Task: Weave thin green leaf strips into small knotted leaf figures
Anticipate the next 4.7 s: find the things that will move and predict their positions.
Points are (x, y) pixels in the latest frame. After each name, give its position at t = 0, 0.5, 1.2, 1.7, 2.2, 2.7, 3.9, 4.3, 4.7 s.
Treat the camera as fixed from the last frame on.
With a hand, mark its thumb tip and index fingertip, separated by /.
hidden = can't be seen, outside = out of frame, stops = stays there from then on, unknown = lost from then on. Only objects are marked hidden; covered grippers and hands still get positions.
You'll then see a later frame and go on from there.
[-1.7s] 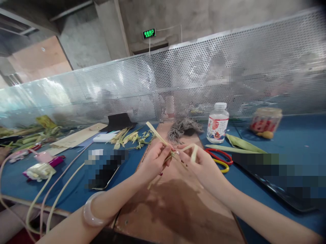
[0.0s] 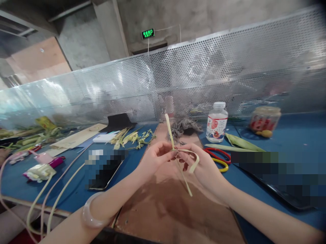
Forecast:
knotted pale green leaf strip: (176, 154) (181, 158) (182, 152) (177, 151) (171, 153) (172, 157) (177, 155) (175, 156) (174, 156)
left hand: (177, 153)/(176, 150) (183, 161)/(181, 159) (176, 154)/(177, 150) (172, 145)/(175, 154) (169, 146)/(169, 151) (172, 154)/(172, 159) (178, 155)/(177, 154) (176, 154)/(176, 156) (176, 152)/(176, 155)
right hand: (180, 155)/(179, 153) (179, 147)/(178, 151) (184, 144)/(182, 149) (185, 144)/(181, 148) (174, 156)/(172, 154) (172, 160)/(176, 167) (177, 160)/(177, 165) stops

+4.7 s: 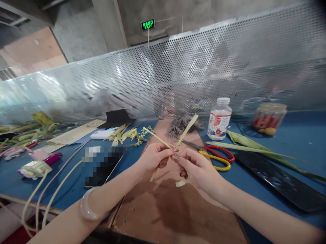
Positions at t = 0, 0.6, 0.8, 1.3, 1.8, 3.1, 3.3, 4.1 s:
knotted pale green leaf strip: (175, 155) (177, 152) (178, 155) (179, 156) (182, 151) (177, 154) stops
left hand: (177, 150)/(176, 153) (177, 150)/(181, 158) (180, 155)/(181, 157) (180, 157)/(180, 159) (175, 150)/(174, 156) (178, 159)/(177, 160) (177, 158)/(174, 155) (178, 153)/(175, 153)
right hand: (176, 157)/(179, 165) (183, 150)/(181, 150) (182, 150)/(183, 155) (182, 149)/(184, 156) (187, 142)/(188, 151) (185, 153)/(181, 150) (182, 154)/(180, 152) (185, 155)/(180, 152)

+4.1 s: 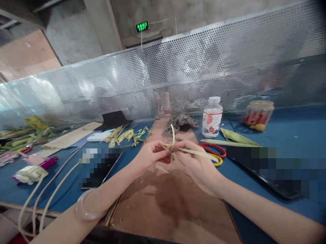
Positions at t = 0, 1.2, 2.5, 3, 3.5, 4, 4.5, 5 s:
knotted pale green leaf strip: (172, 151) (171, 149) (172, 152) (173, 153) (172, 157) (173, 157) (173, 158) (177, 157)
left hand: (172, 151)/(169, 151) (174, 153)/(171, 148) (175, 162)/(176, 158) (177, 164)/(177, 159) (177, 164)/(178, 160) (177, 166)/(178, 160) stops
right hand: (178, 153)/(174, 150) (173, 147)/(178, 152) (172, 150)/(176, 135) (174, 152)/(173, 129) (175, 152)/(165, 151) (178, 152)/(167, 151) (175, 150)/(166, 151) (180, 153)/(171, 154)

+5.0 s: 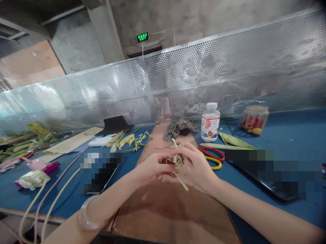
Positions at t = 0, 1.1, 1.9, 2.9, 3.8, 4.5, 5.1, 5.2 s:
knotted pale green leaf strip: (177, 161) (173, 158) (166, 157) (167, 155) (166, 154) (164, 152) (162, 152) (162, 153)
left hand: (178, 170)/(181, 164) (171, 160)/(178, 157) (168, 152)/(166, 151) (163, 156)/(159, 149) unknown
right hand: (181, 157)/(172, 158) (180, 154)/(168, 154) (173, 162)/(163, 151) (170, 161)/(168, 146) (169, 160)/(168, 146) (173, 168)/(167, 145) (175, 170)/(166, 149) (176, 172)/(166, 150)

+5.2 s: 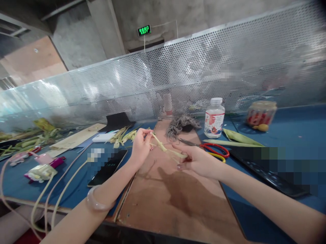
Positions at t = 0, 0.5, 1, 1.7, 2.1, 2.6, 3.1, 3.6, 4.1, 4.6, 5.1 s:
knotted pale green leaf strip: (165, 148) (163, 145) (165, 144) (179, 147) (180, 152) (177, 147) (179, 144) (180, 144) (177, 144) (177, 149) (174, 148)
right hand: (180, 167)/(169, 145) (184, 165)/(176, 141) (181, 164)/(176, 139) (177, 151)/(174, 138) (177, 154)/(170, 140) (179, 155)/(174, 135) (185, 148)/(180, 130) (187, 146)/(183, 129) (186, 154)/(177, 133) (189, 150)/(175, 135) (185, 150)/(177, 135)

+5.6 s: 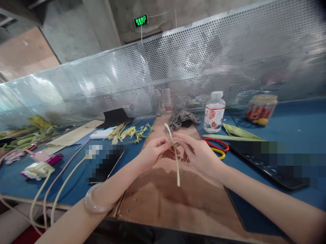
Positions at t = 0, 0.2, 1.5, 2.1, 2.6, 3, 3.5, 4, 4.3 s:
left hand: (174, 143)/(173, 148) (176, 145)/(174, 150) (175, 143)/(171, 147) (169, 142)/(168, 142) (167, 143)/(168, 142) (167, 141)/(165, 141) (167, 139)/(164, 141) stops
right hand: (183, 144)/(173, 135) (183, 144)/(173, 134) (180, 149)/(176, 149) (175, 149)/(174, 157) (175, 151)/(175, 155) (175, 154)/(172, 154) (173, 155)/(173, 145) (175, 153)/(173, 146) (175, 152)/(174, 147)

